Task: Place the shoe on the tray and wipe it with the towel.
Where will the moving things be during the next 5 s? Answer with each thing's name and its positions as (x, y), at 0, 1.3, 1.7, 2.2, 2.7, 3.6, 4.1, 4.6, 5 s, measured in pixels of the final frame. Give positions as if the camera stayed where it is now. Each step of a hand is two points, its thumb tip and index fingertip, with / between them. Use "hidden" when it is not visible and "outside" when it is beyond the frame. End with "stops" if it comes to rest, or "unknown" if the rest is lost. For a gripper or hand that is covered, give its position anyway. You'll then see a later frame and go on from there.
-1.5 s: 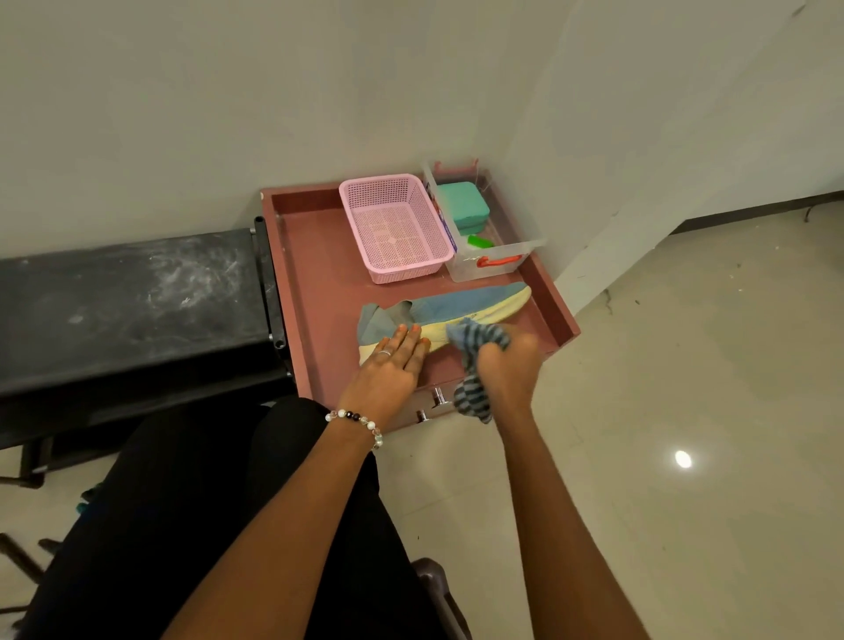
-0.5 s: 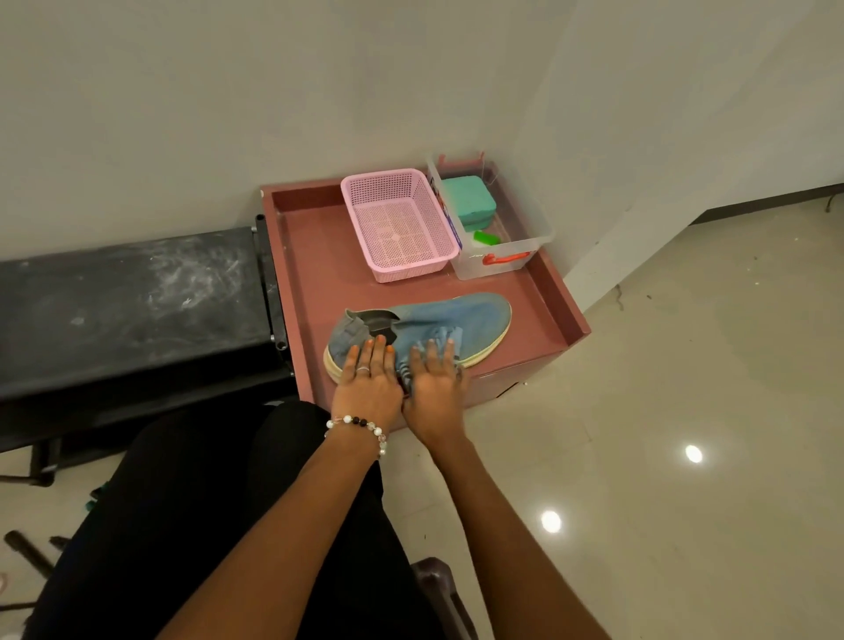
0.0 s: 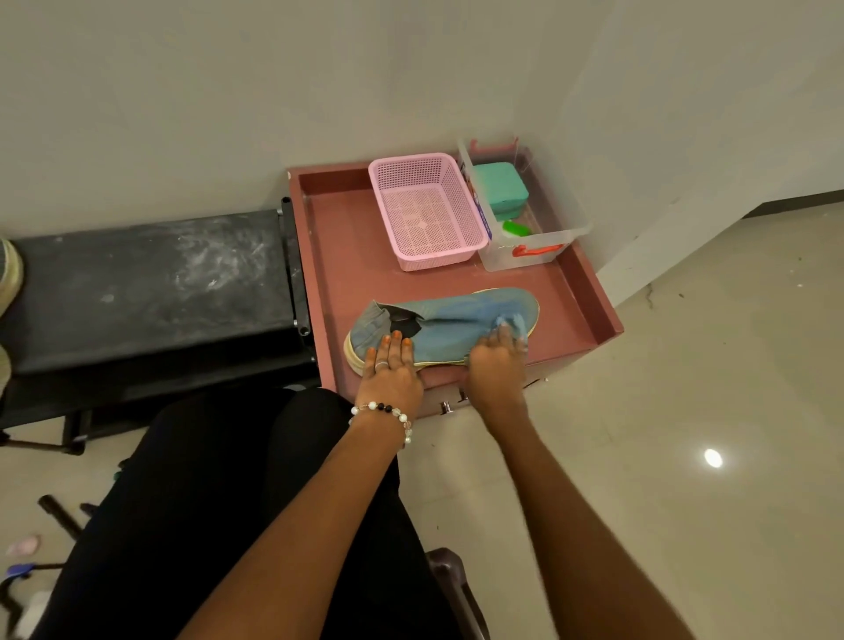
blue checkered towel: (506, 331) (517, 334) (454, 364) (515, 328) (505, 342) (528, 321) (457, 360) (510, 331) (452, 362)
right hand: (476, 362)/(486, 334) (528, 377)/(515, 340) (451, 381)/(440, 354) (507, 371)/(505, 343) (518, 385)/(495, 346) (533, 363)/(525, 330) (459, 383)/(445, 351) (497, 366)/(498, 354) (467, 387)/(440, 354)

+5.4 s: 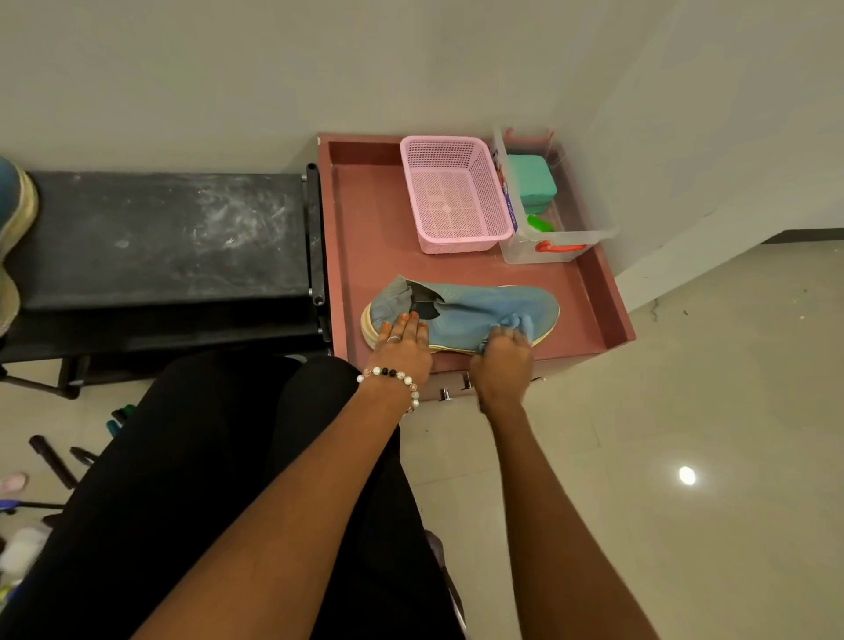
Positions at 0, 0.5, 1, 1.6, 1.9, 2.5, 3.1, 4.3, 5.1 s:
blue checkered towel: (508, 329) (510, 323) (455, 329) (463, 345) (447, 338) (448, 346) (451, 347) (550, 407) (537, 428)
left hand: (411, 343)/(418, 311) (412, 343)/(418, 313) (414, 342)/(418, 311) (411, 342)/(419, 312) (415, 344)/(419, 310) (411, 343)/(418, 311) (413, 345)/(417, 311) (468, 355)/(465, 340) (520, 386)/(507, 340)
right hand: (486, 356)/(493, 338) (495, 351)/(495, 336) (449, 348)/(445, 327) (471, 356)/(447, 326) (449, 352)/(447, 326) (453, 358)/(445, 330) (454, 354)/(446, 328) (568, 390)/(539, 371) (586, 392)/(540, 398)

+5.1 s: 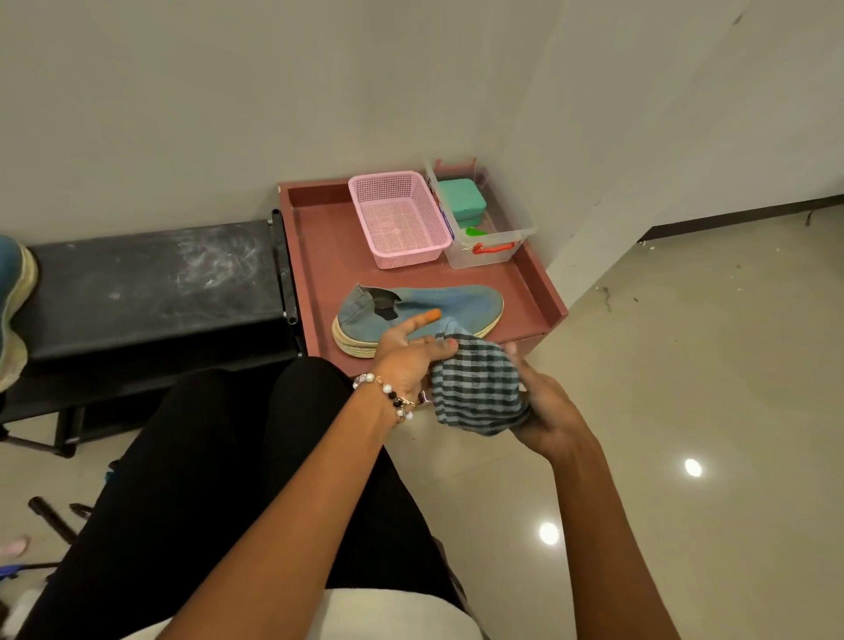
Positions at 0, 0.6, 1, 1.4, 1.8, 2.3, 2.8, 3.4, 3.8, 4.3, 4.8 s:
blue checkered towel: (477, 383) (487, 376) (484, 387) (477, 385) (457, 388) (490, 366) (428, 332) (453, 332) (432, 333) (469, 333) (497, 325)
left hand: (457, 350)/(444, 317) (510, 403)/(498, 358) (478, 357)/(486, 358) (465, 361)/(469, 363) (451, 365)/(449, 346) (404, 343)/(407, 331) (397, 355)/(393, 328) (391, 355)/(392, 321) (396, 357)/(392, 324) (394, 349)/(392, 320) (394, 347)/(392, 320)
right hand: (507, 345)/(480, 362) (497, 331)/(483, 339) (489, 328)/(509, 311) (485, 362)/(509, 315) (491, 373)/(466, 396) (486, 348)/(492, 342) (438, 352)/(418, 320) (466, 343)/(444, 320) (423, 343)/(417, 320) (460, 349)/(469, 327) (498, 333)/(493, 307)

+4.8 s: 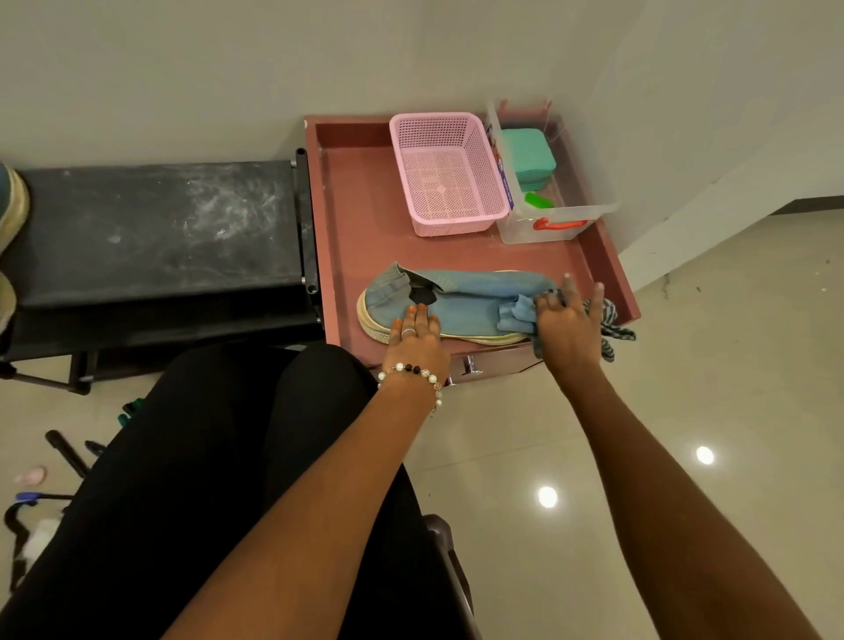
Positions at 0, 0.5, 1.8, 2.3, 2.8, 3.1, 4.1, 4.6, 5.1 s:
blue slip-on shoe: (460, 303) (460, 302) (460, 301) (460, 302) (453, 320) (442, 320) (441, 312) (441, 296) (437, 286)
blue checkered towel: (550, 321) (480, 341) (478, 326) (536, 377) (579, 363) (505, 300) (503, 371) (420, 304) (420, 305)
left hand: (425, 338)/(426, 303) (434, 340)/(425, 305) (430, 349)/(427, 305) (419, 352)/(447, 308) (410, 355)/(440, 337) (417, 362)/(437, 337) (402, 316)/(409, 289) (431, 360)/(417, 292) (435, 359)/(419, 288)
right hand: (550, 332)/(548, 298) (501, 367)/(493, 322) (473, 338)/(490, 316) (552, 361)/(536, 349) (590, 369)/(595, 331) (536, 319)/(520, 279) (502, 370)/(490, 342) (437, 341)/(438, 317) (431, 311)/(435, 303)

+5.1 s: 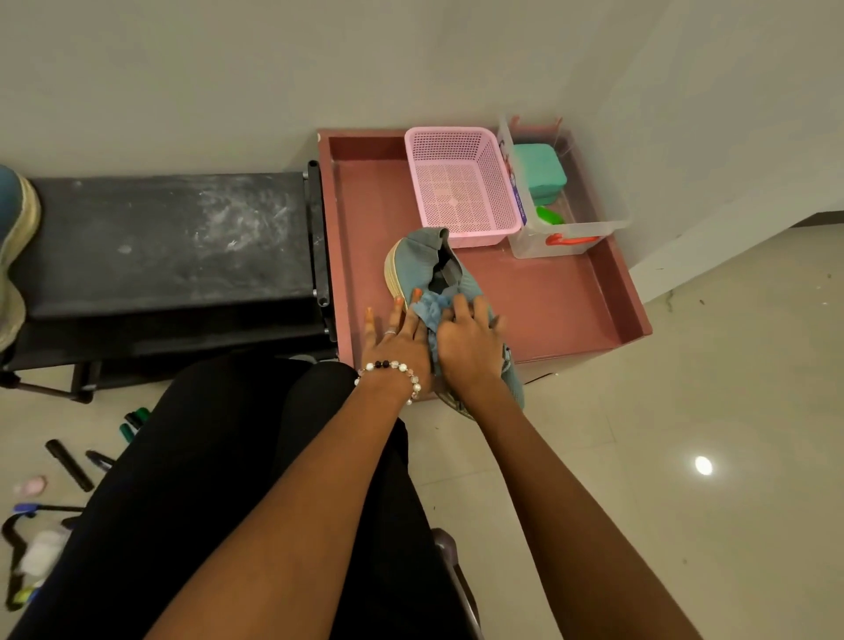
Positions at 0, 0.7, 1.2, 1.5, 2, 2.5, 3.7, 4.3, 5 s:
blue slip-on shoe: (451, 301) (451, 298) (449, 299) (449, 316) (454, 308) (449, 314) (451, 306) (451, 319) (451, 318)
blue checkered towel: (434, 319) (431, 311) (432, 307) (457, 371) (437, 331) (445, 363) (434, 309) (480, 417) (456, 386)
left hand: (449, 374)/(432, 302) (452, 383)/(422, 303) (456, 382)/(423, 300) (451, 393)/(419, 302) (457, 392)/(423, 304) (448, 389)/(421, 300) (452, 387)/(420, 303) (457, 385)/(418, 301) (451, 379)/(419, 302)
right hand: (445, 325)/(449, 317) (440, 334)/(446, 301) (437, 309)/(442, 290) (469, 413)/(465, 374) (440, 361)/(441, 315) (454, 404)/(452, 352) (431, 330)/(437, 302) (492, 439)/(486, 403) (458, 409)/(455, 362)

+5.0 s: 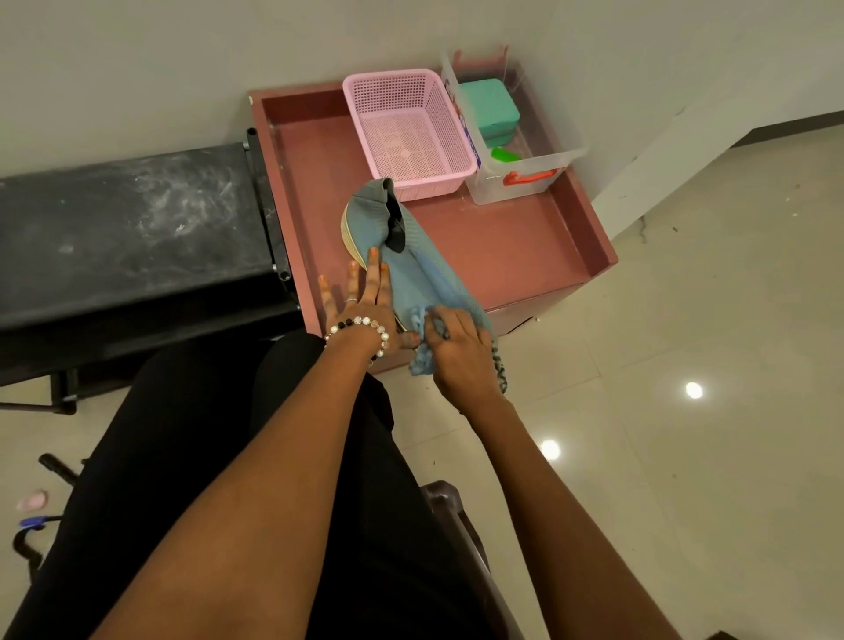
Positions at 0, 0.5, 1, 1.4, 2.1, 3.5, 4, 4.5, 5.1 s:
blue slip-on shoe: (415, 273) (416, 271) (418, 258) (417, 273) (416, 256) (421, 276) (413, 270) (405, 274) (408, 278)
blue checkered towel: (430, 340) (442, 359) (411, 296) (444, 365) (407, 295) (458, 380) (466, 316) (473, 332) (457, 333)
left hand: (424, 334)/(382, 262) (424, 333)/(381, 262) (423, 333)/(386, 262) (419, 333)/(381, 261) (421, 336)/(386, 262) (423, 338)/(383, 259) (431, 339)/(430, 287) (438, 351)/(431, 294) (414, 326)/(417, 316)
right hand: (434, 362)/(426, 317) (453, 386)/(438, 343) (416, 297)/(408, 270) (471, 394)/(447, 334) (409, 309)/(409, 270) (472, 390)/(449, 339) (473, 354)/(474, 307) (488, 365)/(478, 338) (472, 398)/(457, 347)

